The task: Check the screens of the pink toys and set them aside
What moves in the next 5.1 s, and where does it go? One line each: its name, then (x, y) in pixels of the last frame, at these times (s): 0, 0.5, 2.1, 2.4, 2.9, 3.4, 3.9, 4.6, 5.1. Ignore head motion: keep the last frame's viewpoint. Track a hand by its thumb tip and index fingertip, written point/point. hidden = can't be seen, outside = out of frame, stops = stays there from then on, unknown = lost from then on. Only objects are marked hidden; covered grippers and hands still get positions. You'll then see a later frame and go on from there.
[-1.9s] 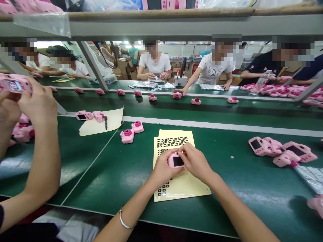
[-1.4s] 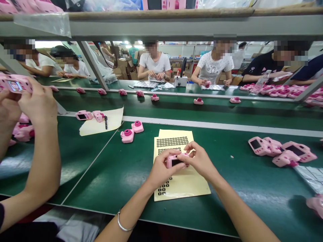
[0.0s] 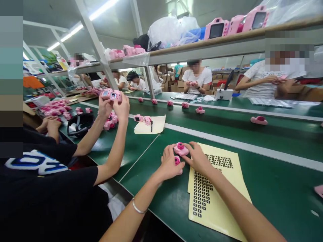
pink toy camera: (177, 162) (173, 165) (192, 177) (193, 171) (194, 169) (194, 169) (205, 183) stops
pink toy camera: (181, 149) (194, 157) hidden (224, 176) (225, 174) (231, 169) stops
left hand: (183, 165)/(177, 146) (179, 174)/(176, 158) (197, 168)/(196, 168) (200, 163)/(199, 164) (201, 162)/(200, 163) (203, 181)/(191, 160) (211, 197)/(205, 172) (212, 198)/(207, 173) (213, 199)/(207, 175)
right hand: (185, 156)/(182, 146) (201, 150)/(193, 145) unknown

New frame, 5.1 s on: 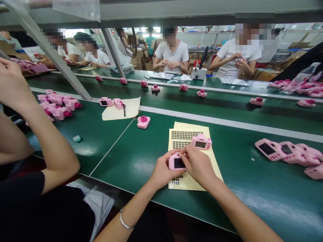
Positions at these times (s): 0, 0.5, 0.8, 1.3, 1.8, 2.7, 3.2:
pink toy camera: (178, 162) (179, 164) (186, 169) (246, 140) stops
pink toy camera: (201, 143) (201, 143) (201, 143) (202, 142) (178, 139) (192, 156) (196, 156)
left hand: (186, 172)/(182, 152) (179, 158)/(179, 155) (185, 161)/(187, 155) (204, 148)/(210, 138) (185, 147)/(180, 131) (194, 161)/(197, 147) (202, 162)/(199, 148)
right hand: (182, 154)/(183, 156) (184, 164)/(182, 158) (193, 167)/(191, 162) (237, 149)/(243, 142) (195, 149)/(194, 152) (196, 148)/(196, 151) (199, 149)/(194, 149)

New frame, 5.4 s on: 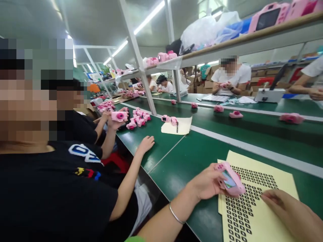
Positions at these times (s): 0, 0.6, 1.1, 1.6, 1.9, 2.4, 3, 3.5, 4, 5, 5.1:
pink toy camera: (230, 179) (244, 189) (257, 201) (260, 207) (262, 210) (263, 209) (262, 202) (277, 207) hidden hidden hidden
pink toy camera: hidden hidden (209, 148) (209, 148) (209, 148) (209, 148) (209, 148) (209, 148) (211, 150) (274, 202) (274, 201)
left hand: (231, 179)/(231, 170) (253, 192)/(247, 172) (277, 235)/(269, 204) (278, 240)/(270, 216) outside/(274, 220) (280, 239)/(273, 203) (261, 190)/(262, 185) (258, 188)/(261, 177) (215, 158)/(211, 143) (277, 226)/(268, 188) (277, 221)/(265, 186)

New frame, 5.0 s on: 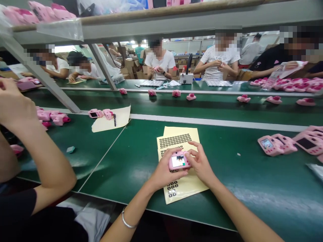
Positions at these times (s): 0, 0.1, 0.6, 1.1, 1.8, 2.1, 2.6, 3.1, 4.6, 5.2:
pink toy camera: (269, 145) (269, 145) (269, 145) (271, 137) (271, 138) (271, 138) (271, 138) (270, 138) (263, 147) (263, 147)
pink toy camera: (179, 161) (179, 159) (194, 153) (278, 168) (282, 167) (281, 167) (276, 168) (275, 168) (173, 177) (171, 179)
left hand: (187, 173)/(182, 151) (187, 170)/(181, 150) (185, 151)/(183, 139) (266, 138)/(277, 134) (277, 144)/(275, 140) (278, 143)/(275, 141) (278, 143)/(275, 142) (277, 143)/(276, 141) (182, 189)/(176, 168) (183, 190)/(177, 167)
right hand: (185, 153)/(187, 144) (184, 153)/(187, 144) (195, 151)/(198, 142) (282, 170)/(286, 166) (284, 170)/(290, 168) (283, 170)/(290, 168) (281, 171)/(288, 168) (280, 171)/(286, 168) (183, 157)/(182, 158) (178, 159)/(179, 162)

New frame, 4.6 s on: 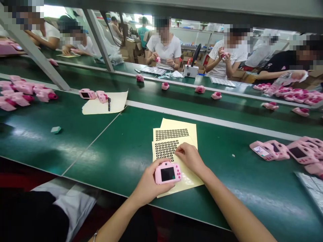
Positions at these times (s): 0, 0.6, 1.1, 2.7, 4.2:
pink toy camera: (168, 173) (164, 175) (162, 179) hidden (255, 154)
pink toy camera: hidden hidden hidden (113, 136) (165, 168)
left hand: (174, 184)/(170, 162) (175, 186)/(171, 162) (175, 185)/(172, 163) (120, 142)/(115, 126) (164, 149)/(172, 164)
right hand: (178, 152)/(176, 153) (174, 154)/(173, 157) (170, 163)/(171, 166) unknown

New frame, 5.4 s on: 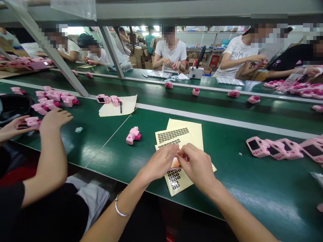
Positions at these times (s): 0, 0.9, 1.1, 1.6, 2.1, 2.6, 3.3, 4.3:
pink toy camera: (176, 161) (181, 158) (182, 157) (182, 160) (199, 151) (199, 153) (201, 152) (243, 143)
pink toy camera: (133, 135) (133, 135) (133, 135) (133, 135) (133, 135) (143, 150) (142, 146) (162, 147)
left hand: (180, 146)/(183, 157) (181, 150)/(182, 144) (177, 150)/(183, 144) (182, 151)/(185, 148) (137, 143)/(136, 126) (143, 161)/(148, 141) (148, 144)/(146, 141) (170, 147)/(168, 143)
right hand: (180, 153)/(182, 156) (185, 155)/(184, 147) (188, 152)/(185, 147) (189, 153)/(187, 151) (205, 147)/(204, 146) (206, 147)/(205, 146) (207, 146)/(206, 146) (184, 157)/(182, 158)

